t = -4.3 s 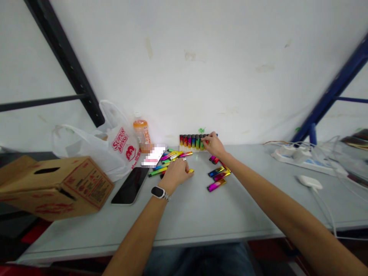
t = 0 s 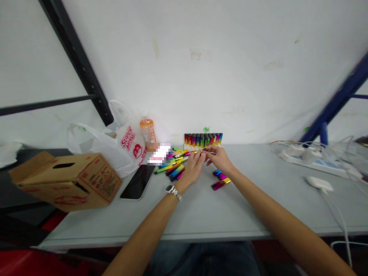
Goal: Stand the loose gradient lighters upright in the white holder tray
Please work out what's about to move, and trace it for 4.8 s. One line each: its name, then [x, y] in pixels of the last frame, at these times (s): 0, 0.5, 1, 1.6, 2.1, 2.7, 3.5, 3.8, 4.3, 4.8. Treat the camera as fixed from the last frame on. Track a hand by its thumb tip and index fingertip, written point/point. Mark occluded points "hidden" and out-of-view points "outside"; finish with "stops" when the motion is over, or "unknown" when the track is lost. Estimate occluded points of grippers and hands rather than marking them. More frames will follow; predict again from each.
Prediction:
pink-gold gradient lighter: [203, 153] [199, 138] [199, 141] hidden hidden hidden hidden hidden hidden hidden
magenta-gold gradient lighter: hidden hidden hidden [194, 167] [198, 156] [199, 153] [197, 159] [197, 160] [198, 160] [202, 156]
right hand: [201, 151]/[204, 151] [198, 138]/[198, 137] [197, 139]/[197, 138] [202, 153]/[201, 150] [208, 150]/[207, 154] [205, 157]/[204, 162] [203, 159]/[203, 162] [203, 160]/[203, 163] [203, 159]/[203, 162] [202, 154]/[203, 153]

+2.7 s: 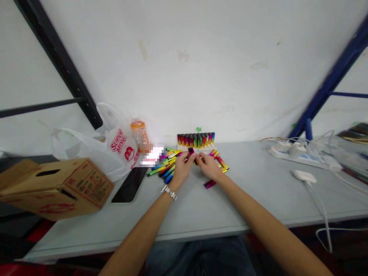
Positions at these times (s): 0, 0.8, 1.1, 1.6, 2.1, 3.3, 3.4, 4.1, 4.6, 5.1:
magenta-gold gradient lighter: [191, 153] [189, 160] [189, 161] [190, 161] [193, 157] [196, 142] [196, 142] hidden hidden hidden
blue-gold gradient lighter: [211, 170] [211, 170] [211, 170] [211, 170] [211, 170] [211, 170] [211, 170] [201, 166] [194, 163] [195, 163]
magenta-gold gradient lighter: [211, 183] [211, 183] [211, 183] [211, 183] [211, 183] [211, 183] [211, 183] [202, 174] [200, 170] [198, 170]
red-gold gradient lighter: [218, 173] [218, 173] [218, 173] [218, 173] [218, 173] [218, 173] [218, 173] [206, 170] [198, 167] [197, 167]
left hand: [196, 153]/[194, 158] [187, 152]/[189, 167] stops
right hand: [196, 157]/[196, 162] [195, 159]/[196, 162] [195, 160]/[196, 163] [194, 159]/[195, 162] [193, 155]/[194, 153] [196, 145]/[194, 137] [196, 149]/[195, 138] [198, 158]/[196, 158] [193, 158]/[199, 155] [198, 153]/[199, 159]

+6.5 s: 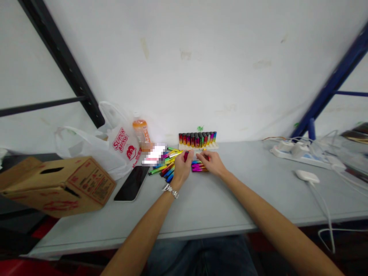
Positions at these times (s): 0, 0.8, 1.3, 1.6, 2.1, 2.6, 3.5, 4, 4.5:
magenta-gold gradient lighter: [186, 156] [188, 157] [198, 156] [209, 151] [221, 138] [219, 137] [223, 145] [220, 137] [218, 137]
right hand: [197, 155]/[199, 162] [196, 155]/[200, 165] [192, 158]/[193, 155] [206, 150]/[208, 149] [221, 136]/[222, 135] [220, 134]/[218, 133] [225, 147]/[223, 144] [221, 135]/[221, 140] [218, 137]/[216, 136]

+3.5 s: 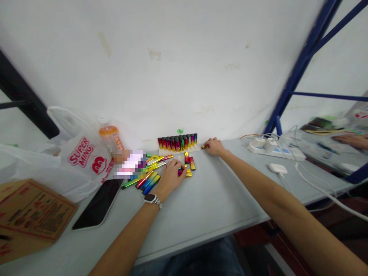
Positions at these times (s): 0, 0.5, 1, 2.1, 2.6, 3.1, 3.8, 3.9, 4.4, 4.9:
magenta-gold gradient lighter: [204, 147] [200, 139] [198, 139] [196, 139] stops
red-gold gradient lighter: hidden hidden hidden hidden hidden [184, 166] [171, 160] [171, 161] [169, 162] [178, 160]
left hand: [186, 169]/[185, 170] [186, 169]/[185, 170] [187, 169]/[186, 170] [194, 165]/[194, 167] [194, 165]/[194, 167] [186, 166]/[187, 166] [168, 152]/[177, 161] [169, 153]/[177, 165] [174, 155]/[175, 167] [176, 157]/[179, 166]
right hand: [207, 148]/[204, 145] [202, 137]/[201, 142] [198, 140]/[197, 138] [197, 136]/[194, 137] [196, 140]/[194, 134] [194, 161]/[199, 164] [174, 154]/[173, 156] [178, 154]/[175, 157] [181, 155]/[177, 167] [178, 157]/[181, 163]

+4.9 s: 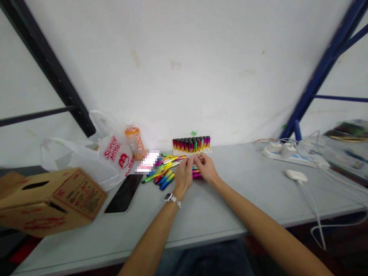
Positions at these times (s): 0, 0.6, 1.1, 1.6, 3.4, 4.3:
red-gold gradient lighter: [193, 159] [204, 154] [207, 141] [206, 143] hidden hidden
red-gold gradient lighter: hidden hidden [198, 169] [198, 169] [192, 163] hidden
left hand: [192, 157]/[194, 166] [205, 157]/[204, 149] [202, 169]/[203, 168] [203, 170]/[202, 170] [190, 154]/[195, 168] unknown
right hand: [193, 157]/[195, 163] [206, 152]/[207, 150] [208, 141]/[204, 140] [206, 142]/[204, 137] [202, 150]/[201, 165] [199, 153]/[198, 168]

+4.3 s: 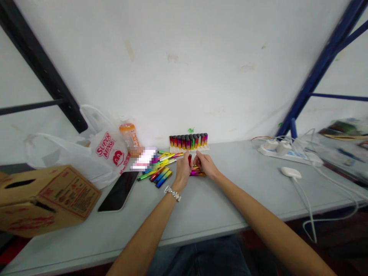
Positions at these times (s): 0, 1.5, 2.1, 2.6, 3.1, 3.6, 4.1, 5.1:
blue-gold gradient lighter: hidden [190, 165] [188, 162] [191, 159] [183, 153] [182, 157] [184, 158] [209, 140]
right hand: [196, 150]/[194, 166] [201, 140]/[199, 140] [195, 153]/[194, 150] [192, 161]/[195, 161] [193, 157]/[194, 159] [193, 159]/[194, 164] [193, 159]/[194, 165] [208, 140]/[209, 138]

